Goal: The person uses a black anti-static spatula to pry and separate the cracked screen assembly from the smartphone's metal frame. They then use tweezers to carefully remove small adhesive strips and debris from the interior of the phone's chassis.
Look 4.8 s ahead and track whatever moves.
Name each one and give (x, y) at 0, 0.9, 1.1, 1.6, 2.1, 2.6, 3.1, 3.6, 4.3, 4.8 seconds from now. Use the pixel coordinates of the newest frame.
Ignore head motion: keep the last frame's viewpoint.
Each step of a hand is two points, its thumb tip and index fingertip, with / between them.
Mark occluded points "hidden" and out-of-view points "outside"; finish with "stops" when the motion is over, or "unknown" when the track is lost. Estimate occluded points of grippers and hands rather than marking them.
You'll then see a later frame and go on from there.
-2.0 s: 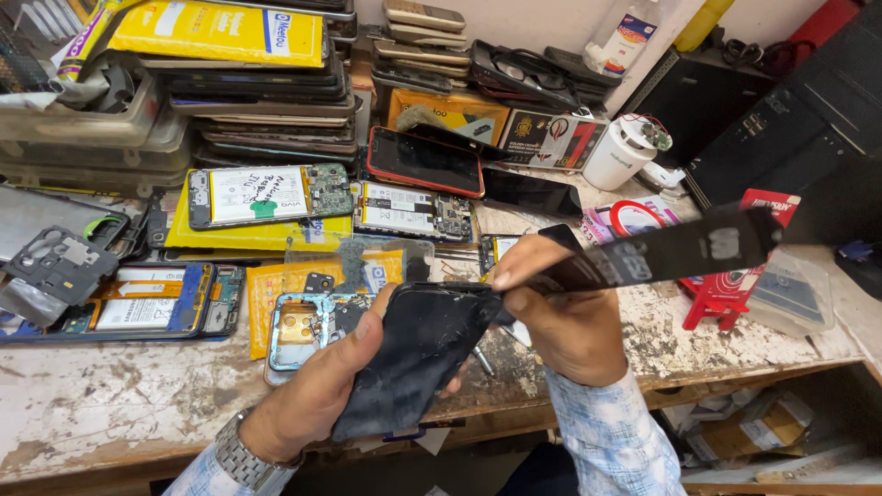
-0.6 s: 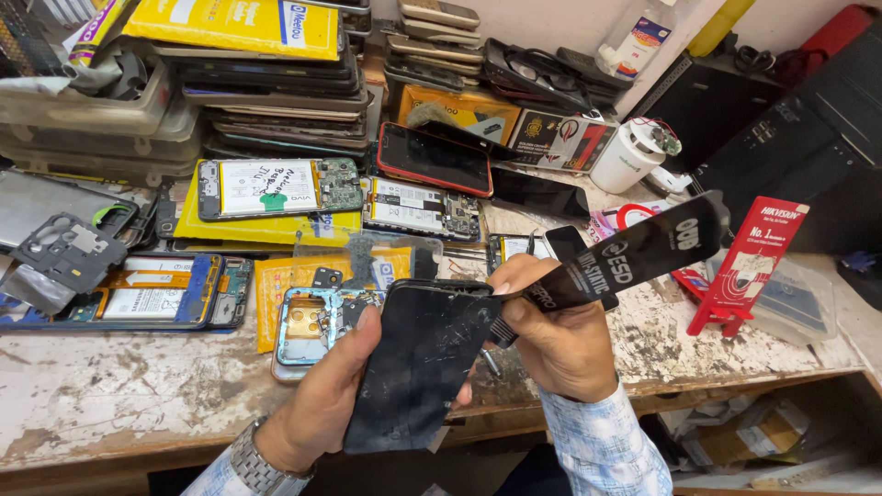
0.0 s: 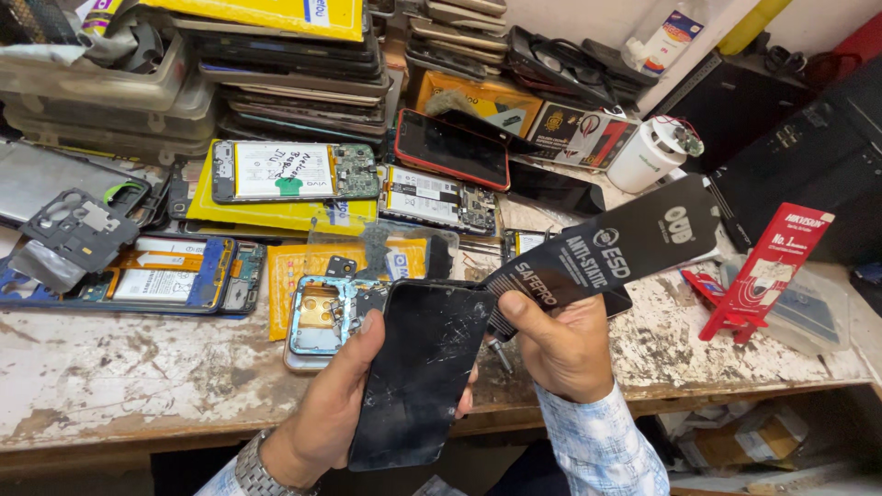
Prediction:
black ESD anti-static card: (601, 254) (609, 229) (618, 242) (612, 248) (594, 251) (467, 174) (518, 233) (504, 196) stops
cracked screen assembly: (420, 372) (429, 383) (433, 387) (427, 390) (437, 389) (442, 383) (407, 325) (422, 286) (429, 289) (436, 287)
phone metal frame with pale blue pad: (422, 371) (429, 380) (433, 385) (427, 387) (437, 386) (442, 381) (407, 324) (420, 284) (410, 278) (403, 270)
left hand: (371, 312)/(461, 335) (393, 330)/(462, 319) (397, 335)/(466, 326) (392, 341)/(460, 339) (409, 337)/(476, 361) (406, 309)/(488, 356) (356, 258)/(447, 282) (384, 221)/(459, 241) (387, 216)/(459, 238) (382, 209)/(452, 218)
right hand: (510, 300)/(515, 277) (510, 304)/(509, 278) (512, 309)/(528, 299) (504, 317)/(519, 300) (482, 311)/(500, 296) (436, 261)/(418, 216) (516, 271)/(539, 203) (502, 242)/(498, 196) (491, 251)/(506, 217) (499, 253)/(518, 214)

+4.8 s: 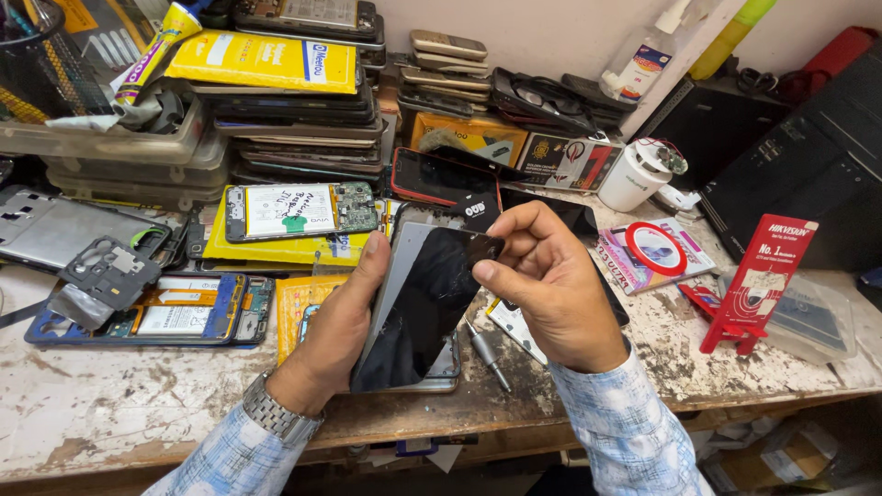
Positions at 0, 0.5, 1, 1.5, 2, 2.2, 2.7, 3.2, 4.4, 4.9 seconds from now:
cracked screen assembly: (427, 306) (429, 309) (444, 311) (468, 318) (475, 312) (474, 316) (472, 327) (466, 335) (456, 332) (429, 326)
phone metal frame with pale blue pad: (397, 292) (398, 287) (384, 275) (338, 256) (299, 247) (287, 249) (256, 250) (253, 250) (288, 420) (299, 408)
left hand: (374, 238)/(440, 243) (363, 229)/(434, 237) (334, 216)/(418, 248) (272, 226)/(339, 211) (235, 259)/(288, 218) (211, 256)/(297, 212) (158, 270)/(248, 201) (164, 287)/(253, 213) (223, 384)/(326, 355) (265, 369)/(346, 356)
right hand: (482, 271)/(496, 234) (493, 277)/(506, 237) (507, 282)/(526, 246) (528, 295)/(538, 270) (440, 352)/(506, 262) (443, 347)/(504, 262) (446, 358)/(509, 278) (443, 375)/(502, 278) (456, 385)/(454, 257) (504, 303)/(491, 279)

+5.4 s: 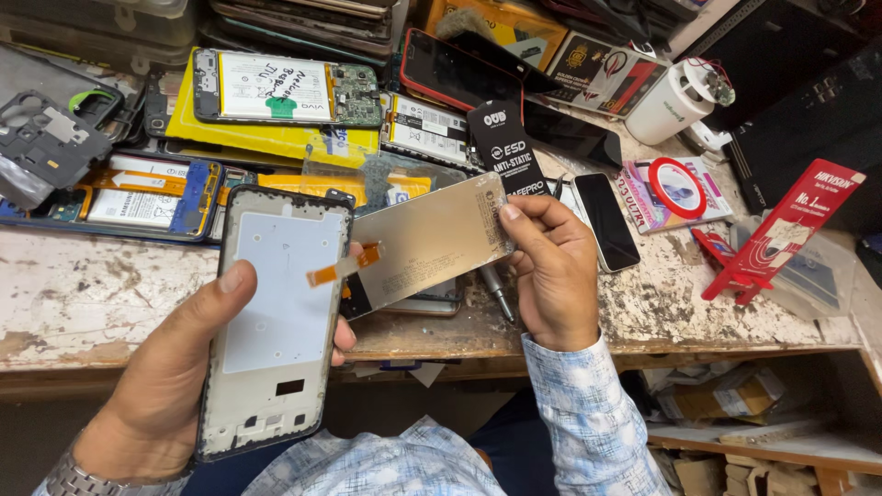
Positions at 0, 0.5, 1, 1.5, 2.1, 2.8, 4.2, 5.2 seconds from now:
cracked screen assembly: (425, 244) (420, 244) (410, 245) (407, 247) (399, 253) (386, 210) (474, 187) (542, 212)
phone metal frame with pale blue pad: (276, 321) (265, 322) (250, 320) (245, 319) (231, 325) (213, 319) (314, 286) (340, 237)
left hand: (232, 264)/(327, 267) (223, 262)/(322, 268) (207, 261)/(307, 267) (200, 263)/(296, 266) (198, 273)/(258, 262) (196, 315)/(258, 228) (244, 228)/(365, 227) (384, 202)/(371, 207)
right hand: (513, 210)/(510, 202) (513, 208)/(504, 205) (509, 206)/(495, 205) (513, 208)/(492, 205) (489, 219)/(484, 217) (488, 166)/(490, 168) (500, 232)/(481, 221) (564, 236)/(550, 211)

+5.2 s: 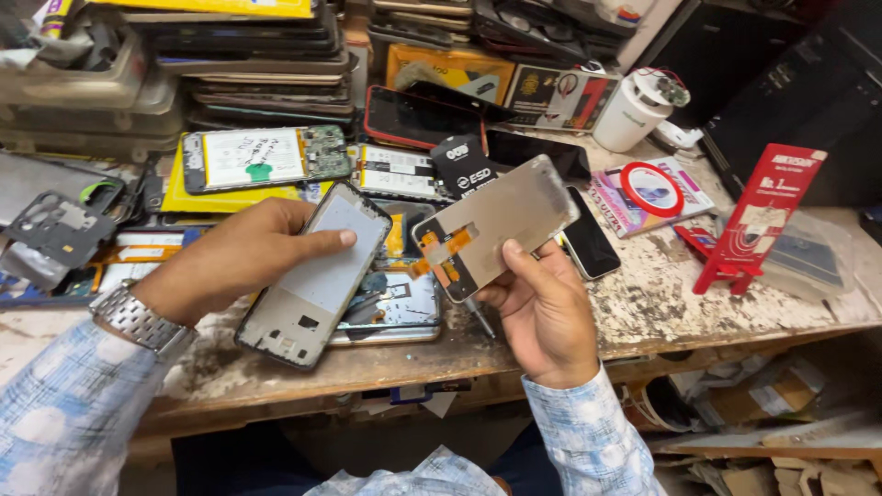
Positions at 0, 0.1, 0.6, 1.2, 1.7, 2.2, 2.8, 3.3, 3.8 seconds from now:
cracked screen assembly: (496, 227) (493, 231) (490, 230) (438, 230) (440, 268) (441, 273) (414, 285) (318, 462) (158, 453)
phone metal frame with pale blue pad: (317, 276) (319, 275) (340, 255) stops
left hand: (350, 238)/(345, 245) (360, 241)/(341, 230) (384, 257)/(387, 226) (355, 288)/(349, 248) (354, 293)/(347, 269) (362, 307)/(345, 279) (363, 339)/(357, 317) outside/(328, 466) (160, 461)/(160, 451)
right hand: (518, 246)/(505, 225) (519, 248)/(504, 231) (502, 248)/(507, 209) (498, 299)/(464, 271) (434, 333)/(403, 329) (465, 315)/(453, 286) (444, 298)/(443, 251) (359, 402)/(336, 343) (312, 469)/(284, 430)

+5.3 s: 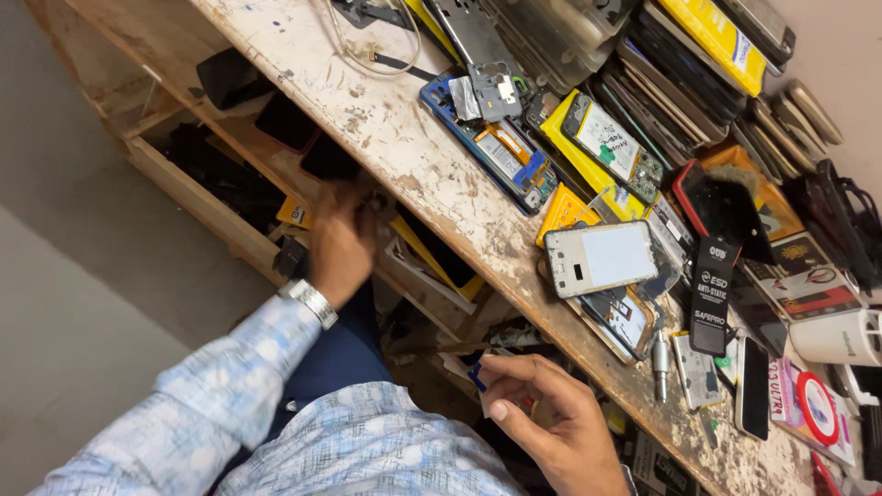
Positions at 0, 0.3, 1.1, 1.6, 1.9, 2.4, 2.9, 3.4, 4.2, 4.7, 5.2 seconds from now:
phone metal frame with pale blue pad: (601, 259) (601, 259) (601, 259) (601, 259) (601, 259) (601, 259) (601, 259) (601, 259) (647, 278) (650, 324) (574, 239)
left hand: (376, 210)/(362, 192) (360, 193)/(364, 184) (506, 190)/(497, 185) (641, 227)/(631, 222) (653, 241)/(643, 236) (683, 249)/(674, 245) (511, 158)/(499, 163) (601, 271)/(610, 217) (658, 316)/(707, 229) (698, 326)/(692, 261) (580, 175)/(636, 214)
right hand: (493, 406)/(487, 366) (496, 404)/(489, 364) (558, 415)/(553, 384) (751, 463)/(769, 462) (749, 465)/(767, 465) outside (731, 476)/(727, 487) (759, 484)/(764, 489) (773, 480)/(778, 476) (726, 348)/(694, 327) (695, 217)/(691, 235)

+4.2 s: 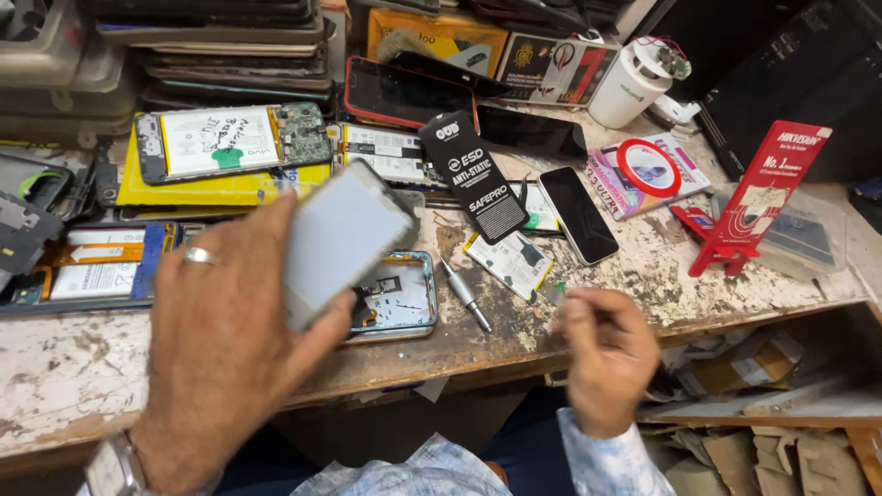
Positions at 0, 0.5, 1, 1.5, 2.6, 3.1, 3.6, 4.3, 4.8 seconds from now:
phone metal frame with pale blue pad: (338, 248) (381, 284) (268, 270) (233, 289) hidden (285, 363) (328, 380) (354, 385) (356, 384)
black tweezers: (524, 197) (524, 197) (524, 197) (524, 197) (524, 197) (539, 191) (602, 163) (506, 349) (459, 332)
left hand: (344, 303)/(277, 198) (333, 323)/(305, 234) (120, 261)/(246, 220) (78, 296)/(197, 231) (248, 289)/(338, 266) (178, 306)/(280, 267) (262, 308)/(359, 300) (321, 303)/(413, 335) (323, 308)/(411, 335)
right hand: (573, 302)/(576, 292) (425, 265)/(396, 264) (229, 215)/(276, 213) outside (586, 213)/(582, 200) (544, 167)/(548, 162) (607, 153)/(634, 135) (482, 344)/(484, 322) (434, 332)/(443, 313)

